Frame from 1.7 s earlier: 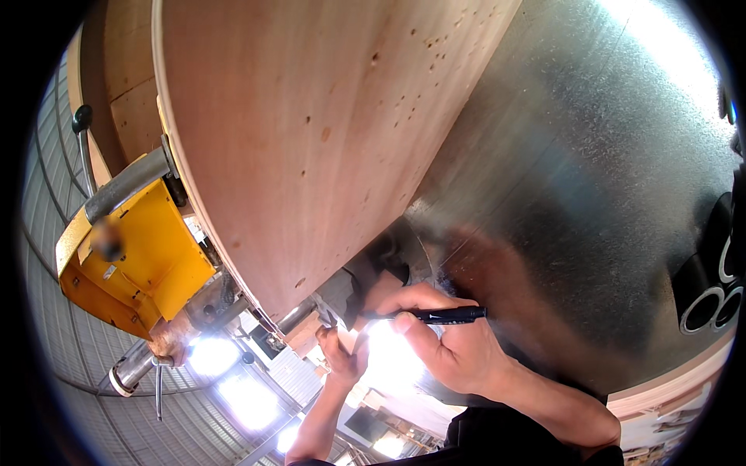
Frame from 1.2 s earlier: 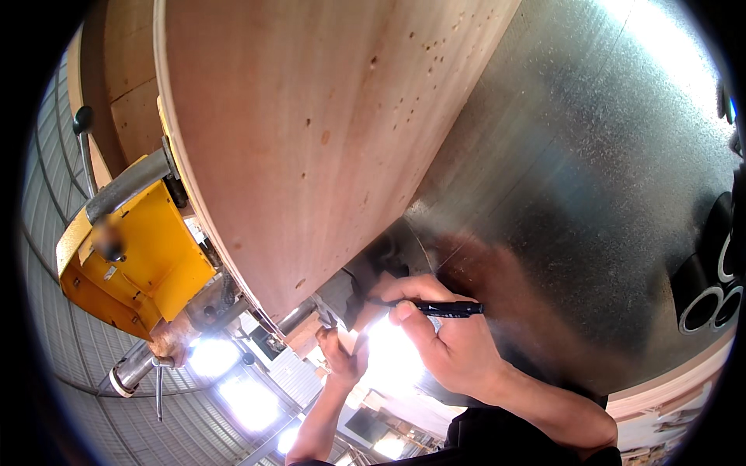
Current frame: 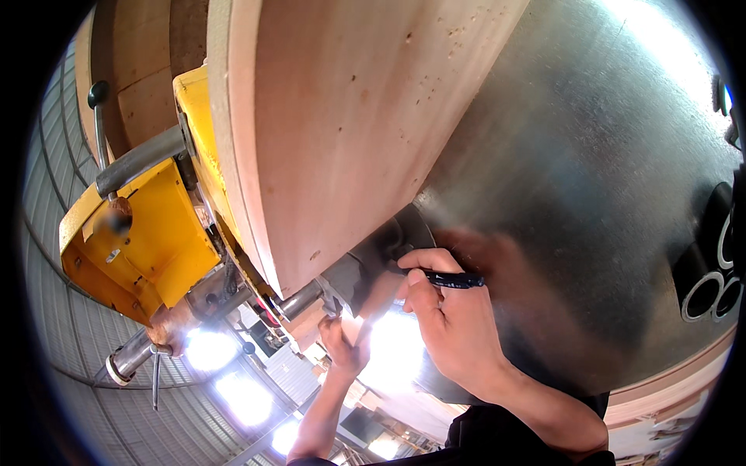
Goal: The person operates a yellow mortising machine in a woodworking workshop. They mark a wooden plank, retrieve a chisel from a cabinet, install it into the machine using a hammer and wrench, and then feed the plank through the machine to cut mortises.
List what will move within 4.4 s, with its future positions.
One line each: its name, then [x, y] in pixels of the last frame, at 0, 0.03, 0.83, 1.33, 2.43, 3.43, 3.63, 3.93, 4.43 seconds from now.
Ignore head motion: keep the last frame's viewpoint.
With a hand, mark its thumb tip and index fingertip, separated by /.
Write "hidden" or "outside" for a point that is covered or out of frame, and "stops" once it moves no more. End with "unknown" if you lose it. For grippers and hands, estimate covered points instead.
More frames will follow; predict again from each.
black marker pen: [441, 278] [440, 278] [539, 400] [580, 413] hidden hidden hidden hidden hidden
long wooden plank: [364, 315] [364, 315] [401, 386] [394, 412] [390, 442] outside outside outside [366, 463]
left hand: [366, 330]/[339, 316] [366, 330]/[340, 315] [457, 378]/[445, 368] [517, 411]/[503, 406] [454, 455]/[471, 436] outside outside outside outside
right hand: [412, 276]/[409, 268] [415, 277]/[409, 271] [526, 405]/[526, 390] [583, 404]/[574, 405] unknown

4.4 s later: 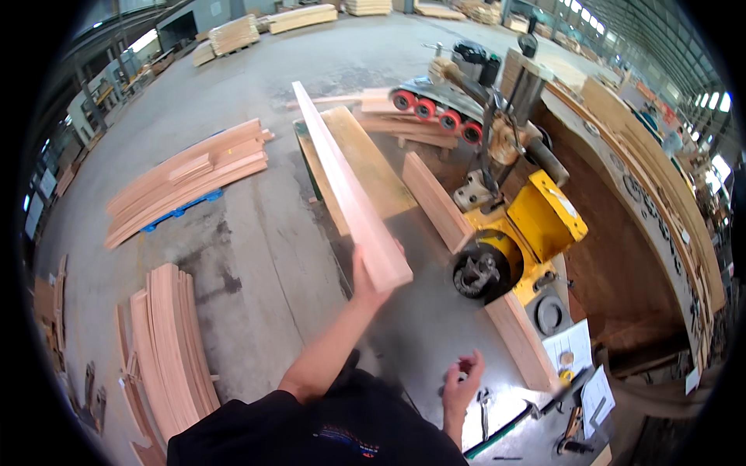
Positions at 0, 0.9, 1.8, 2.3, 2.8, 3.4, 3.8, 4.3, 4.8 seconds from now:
long wooden plank: [347, 196] [338, 146] [329, 110] [309, 108] [321, 115] stops
left hand: [360, 244]/[386, 237] [422, 237]/[429, 238] [387, 138]/[393, 142] [330, 132]/[337, 136] [315, 143]/[328, 149] [363, 259]/[367, 263] [394, 303]/[398, 306] [439, 292]/[442, 297] [482, 267]/[484, 270]
right hand: [456, 369]/[475, 352] [430, 266]/[454, 238] [386, 141]/[403, 121] [334, 137]/[350, 122] [346, 299]/[367, 300] [425, 367]/[435, 366] [454, 329]/[463, 328] [503, 262]/[503, 257] [495, 280]/[488, 282]

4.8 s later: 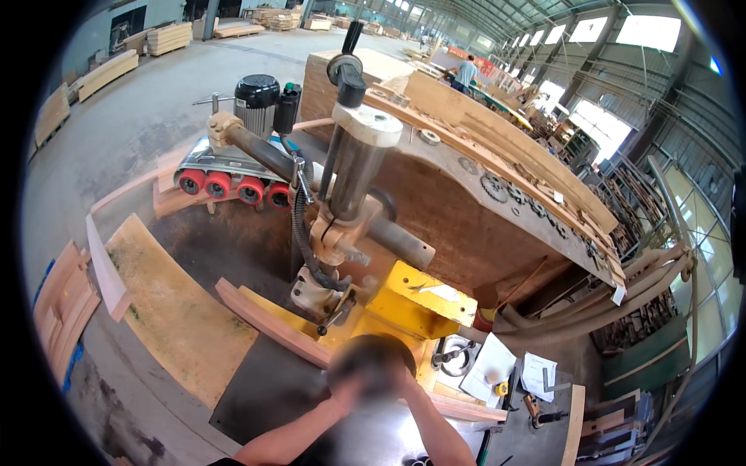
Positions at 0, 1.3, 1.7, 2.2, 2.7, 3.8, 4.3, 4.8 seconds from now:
thick steel cutter head: hidden [395, 383] [390, 458] outside hidden hidden hidden hidden
left hand: [366, 373]/[367, 366] [379, 390]/[372, 382] [367, 451]/[374, 446] outside outside outside outside outside
right hand: [381, 360]/[374, 364] [417, 364]/[401, 369] [422, 456]/[391, 442] outside outside unknown

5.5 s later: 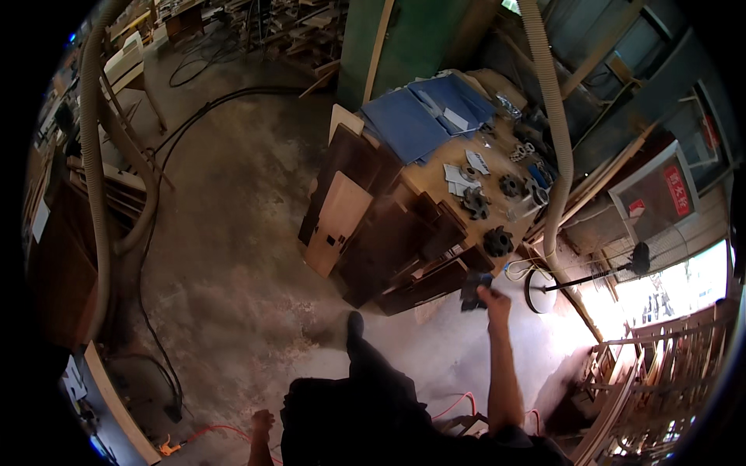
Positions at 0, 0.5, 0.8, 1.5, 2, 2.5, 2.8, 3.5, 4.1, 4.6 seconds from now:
thick steel cutter head: [476, 291] [487, 191] [479, 185] [459, 165] [415, 103] hidden hidden hidden hidden hidden
green cabinet door with wooden edge strip: [414, 41] [414, 41] [414, 41] [414, 41] [414, 41] [430, 24] [434, 30] [477, 40] [481, 41] [461, 25]
plain green cabinet door: [359, 49] [359, 49] [359, 49] [359, 49] [359, 49] [359, 49] [359, 49] [359, 49] outside outside
left hand: [266, 409]/[270, 411] [276, 390]/[279, 389] [264, 386]/[268, 386] [209, 274]/[213, 279] [216, 183]/[217, 187] [195, 172]/[196, 176] [231, 111]/[230, 117] [369, 12]/[375, 11] [381, 12]/[384, 10] [315, 8]/[318, 6]
right hand: [478, 290]/[479, 294] [487, 198]/[496, 203] [476, 197]/[487, 201] [456, 187]/[465, 185] [370, 82]/[379, 77] [418, 30]/[427, 33] [412, 36]/[422, 37] [397, 58]/[397, 60] [398, 56]/[398, 61] [377, 49]/[386, 45]

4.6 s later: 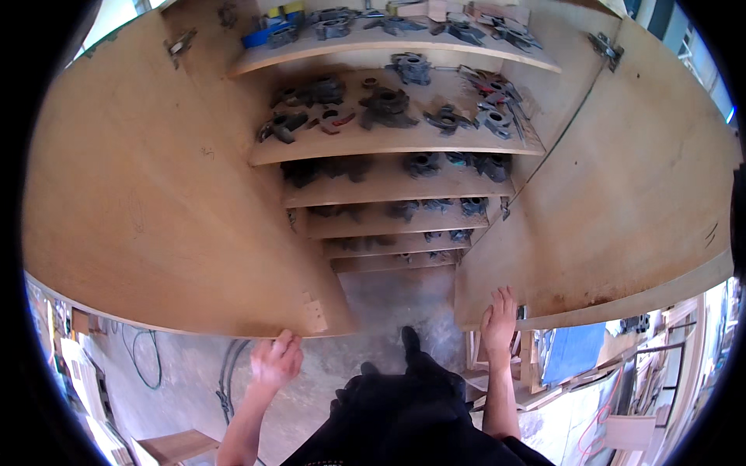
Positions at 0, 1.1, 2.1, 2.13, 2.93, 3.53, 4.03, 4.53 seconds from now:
green cabinet door with wooden edge strip: [624, 210] [591, 206] [597, 208] [596, 209] [597, 210] [594, 218] [570, 245] [544, 264]
plain green cabinet door: [169, 204] [193, 237] [199, 225] stops
left hand: [295, 347]/[297, 340] [254, 350]/[254, 344] [296, 404]/[286, 393] [296, 403]/[286, 393] [306, 408]/[296, 396] [319, 414]/[312, 402] [346, 399]/[341, 387] [358, 389]/[355, 381]
right hand: [494, 311]/[501, 293] [486, 324]/[488, 311] [484, 320]/[490, 310] [483, 321]/[489, 311] [489, 326]/[494, 317] [479, 333]/[483, 317] [465, 336]/[470, 327] [461, 338]/[467, 331]

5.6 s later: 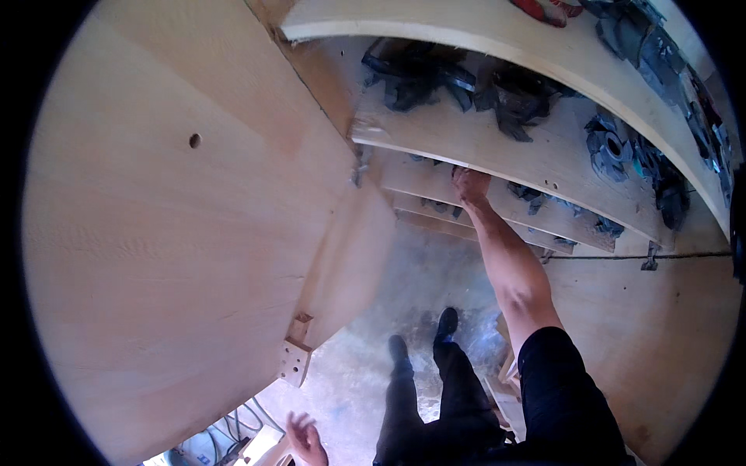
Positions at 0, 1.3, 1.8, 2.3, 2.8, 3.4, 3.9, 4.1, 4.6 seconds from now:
green cabinet door with wooden edge strip: [647, 332] [651, 292] hidden hidden hidden hidden hidden hidden hidden
thin dark winged cutter head: [463, 171] outside outside outside outside hidden hidden hidden hidden
left hand: [312, 427]/[295, 413] [630, 387]/[653, 372] outside outside unknown
right hand: [452, 171]/[462, 165] outside outside outside outside outside outside outside unknown

